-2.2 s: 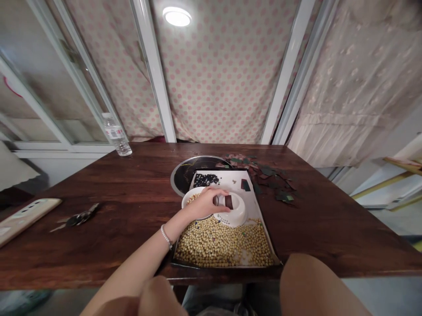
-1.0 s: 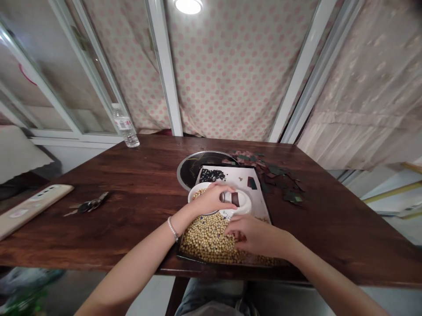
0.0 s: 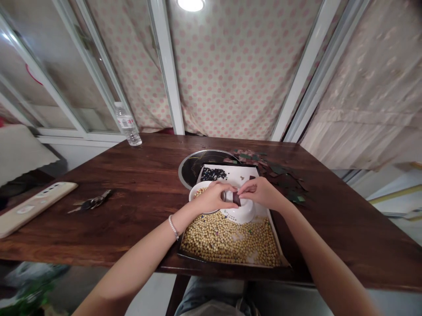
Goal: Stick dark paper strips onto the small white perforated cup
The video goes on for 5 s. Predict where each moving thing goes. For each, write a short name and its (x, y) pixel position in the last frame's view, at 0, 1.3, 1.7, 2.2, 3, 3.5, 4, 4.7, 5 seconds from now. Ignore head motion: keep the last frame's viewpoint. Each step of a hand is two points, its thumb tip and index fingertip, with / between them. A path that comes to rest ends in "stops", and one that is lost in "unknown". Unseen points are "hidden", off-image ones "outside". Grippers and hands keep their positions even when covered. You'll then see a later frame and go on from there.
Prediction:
right hand: (240, 197)/(237, 197) (244, 197)/(237, 185) (243, 196)/(234, 185) (244, 195)/(236, 183) (244, 197)/(240, 195) (244, 195)/(241, 196) (243, 196)/(239, 197) (245, 193)/(240, 193) (245, 192)/(241, 192)

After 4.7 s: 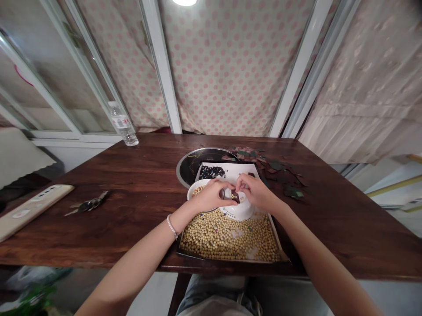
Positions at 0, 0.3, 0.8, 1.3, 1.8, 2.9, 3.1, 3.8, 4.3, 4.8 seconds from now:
right hand: (243, 190)/(238, 191) (243, 189)/(239, 190) (240, 189)/(242, 185) (238, 191)/(241, 187) (240, 193)/(242, 187) (237, 193)/(238, 186) (237, 190)/(243, 184) (247, 181)/(253, 178) (238, 190)/(247, 184) (236, 193)/(240, 184)

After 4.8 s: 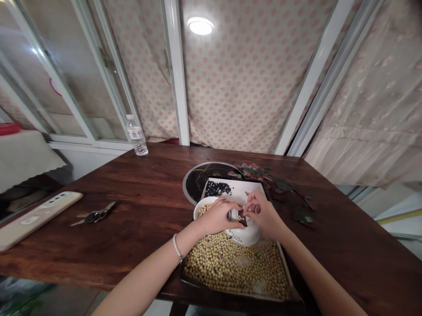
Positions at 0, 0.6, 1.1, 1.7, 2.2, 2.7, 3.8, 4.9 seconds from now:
right hand: (245, 213)/(249, 205) (248, 213)/(247, 203) (249, 217)/(247, 210) (252, 214)/(247, 214) (249, 215)/(245, 213) (241, 213)/(244, 208) (250, 214)/(251, 212) (248, 214)/(246, 209)

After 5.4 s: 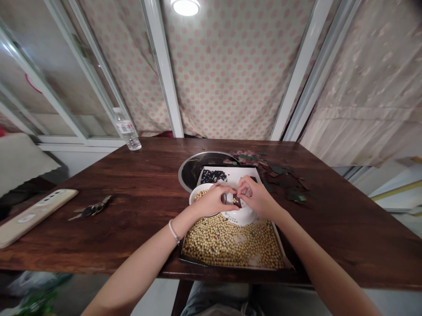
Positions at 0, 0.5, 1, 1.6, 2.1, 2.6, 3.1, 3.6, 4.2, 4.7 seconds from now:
right hand: (241, 196)/(240, 190) (239, 196)/(239, 190) (242, 201)/(241, 196) (242, 199)/(240, 198) (243, 196)/(241, 197) (242, 196)/(238, 196) (242, 196)/(239, 199) (243, 195)/(239, 199) (242, 196)/(238, 193) (242, 197)/(239, 191)

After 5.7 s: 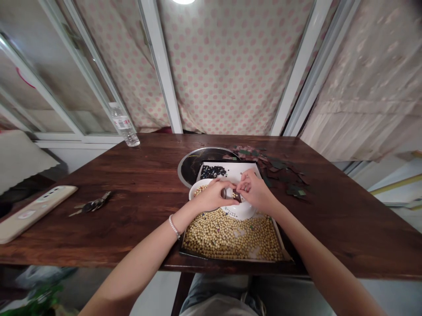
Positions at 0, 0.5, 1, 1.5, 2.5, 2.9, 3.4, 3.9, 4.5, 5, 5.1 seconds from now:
right hand: (241, 191)/(243, 183) (242, 193)/(240, 189) (240, 197)/(240, 191) (242, 191)/(241, 188) (244, 199)/(246, 197) (238, 193)/(241, 191) (241, 191)/(243, 191) (242, 192)/(244, 193) (241, 196)/(247, 195) (242, 195)/(246, 197) (242, 197)/(246, 198)

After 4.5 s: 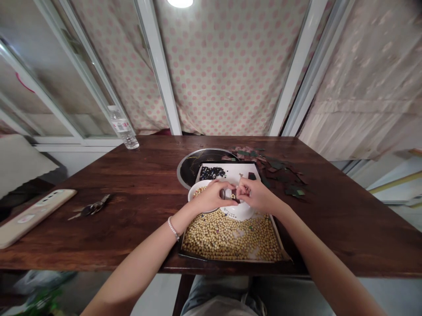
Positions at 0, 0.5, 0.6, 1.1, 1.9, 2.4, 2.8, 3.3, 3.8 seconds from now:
right hand: (240, 197)/(246, 196) (241, 196)/(245, 198) (241, 198)/(245, 199) (243, 193)/(242, 196) (243, 196)/(241, 197) (228, 193)/(234, 194) (237, 194)/(240, 192) (239, 194)/(241, 193) (241, 190)/(240, 192)

